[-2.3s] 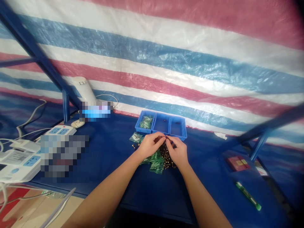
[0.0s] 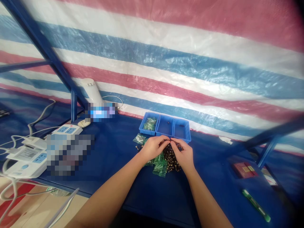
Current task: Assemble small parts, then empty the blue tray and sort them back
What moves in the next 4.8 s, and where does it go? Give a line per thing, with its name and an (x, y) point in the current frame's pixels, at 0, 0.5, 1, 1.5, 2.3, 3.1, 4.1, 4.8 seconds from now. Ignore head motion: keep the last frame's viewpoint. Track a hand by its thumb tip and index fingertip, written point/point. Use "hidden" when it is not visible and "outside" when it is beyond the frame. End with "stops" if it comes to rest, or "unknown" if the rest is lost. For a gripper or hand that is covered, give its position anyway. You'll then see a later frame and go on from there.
small black and brass part: (171, 140) (170, 141) (176, 139) (179, 137) hidden hidden hidden hidden
right hand: (173, 143)/(171, 140) (173, 142)/(172, 140) (178, 139)/(177, 137) (182, 139)/(180, 135) (169, 148)/(167, 148) (170, 146)/(168, 148) (172, 143)/(169, 140) (173, 142)/(171, 139)

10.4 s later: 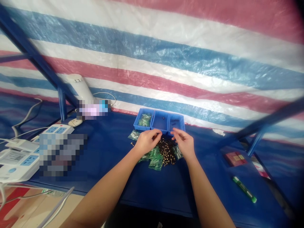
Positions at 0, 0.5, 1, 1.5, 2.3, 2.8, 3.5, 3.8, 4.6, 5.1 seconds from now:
left hand: (160, 135)/(161, 134) (160, 136)/(161, 135) (161, 136)/(161, 135) (161, 136)/(162, 135) (161, 136)/(163, 135) (162, 138)/(165, 136) (162, 137)/(163, 138) stops
right hand: (174, 133)/(174, 128) (163, 143)/(160, 140) (165, 141)/(163, 141) (165, 142)/(163, 142) (166, 139)/(164, 138) (167, 138)/(165, 137) (166, 138)/(163, 134) (165, 139)/(162, 134) (165, 140)/(163, 134) (173, 133)/(164, 131)

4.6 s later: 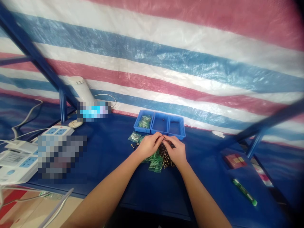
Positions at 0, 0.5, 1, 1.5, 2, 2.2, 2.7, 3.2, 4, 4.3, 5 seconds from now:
small black and brass part: (163, 137) (167, 142) (167, 142) (161, 137) (163, 136) (164, 136) (163, 135) (164, 136) (163, 136) (164, 129) (163, 120)
right hand: (165, 142)/(163, 136) (173, 135)/(165, 133) (175, 136)/(168, 132) (169, 136)/(163, 135) (165, 139)/(165, 134) (165, 139)/(165, 134) (164, 139)/(164, 135) (166, 138)/(164, 136) (165, 139)/(164, 136) (166, 139)/(166, 131) (159, 148)/(158, 147)

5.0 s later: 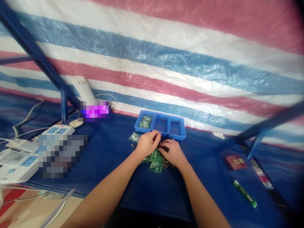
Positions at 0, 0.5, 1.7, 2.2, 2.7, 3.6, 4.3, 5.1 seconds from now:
small black and brass part: hidden (161, 145) (164, 136) stops
left hand: (160, 135)/(160, 138) (161, 136)/(160, 139) (164, 139)/(163, 138) (165, 139)/(165, 137) (163, 137)/(163, 139) stops
right hand: (160, 148)/(159, 147) (161, 147)/(160, 148) (167, 139)/(164, 136) (168, 137)/(166, 137) (166, 139)/(166, 136) stops

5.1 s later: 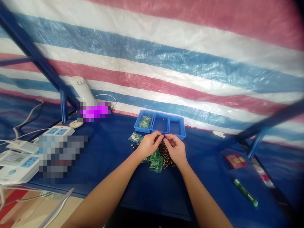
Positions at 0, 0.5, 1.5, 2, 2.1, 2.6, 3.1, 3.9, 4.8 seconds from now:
small black and brass part: (164, 136) (165, 137) (174, 132) hidden hidden hidden hidden hidden hidden
right hand: (166, 139)/(165, 136) (167, 139)/(166, 135) (178, 133)/(178, 129) (165, 145)/(163, 143) (165, 145)/(163, 144) (168, 142)/(163, 141) (168, 142)/(164, 139) (166, 138)/(166, 137) (165, 140)/(164, 136)

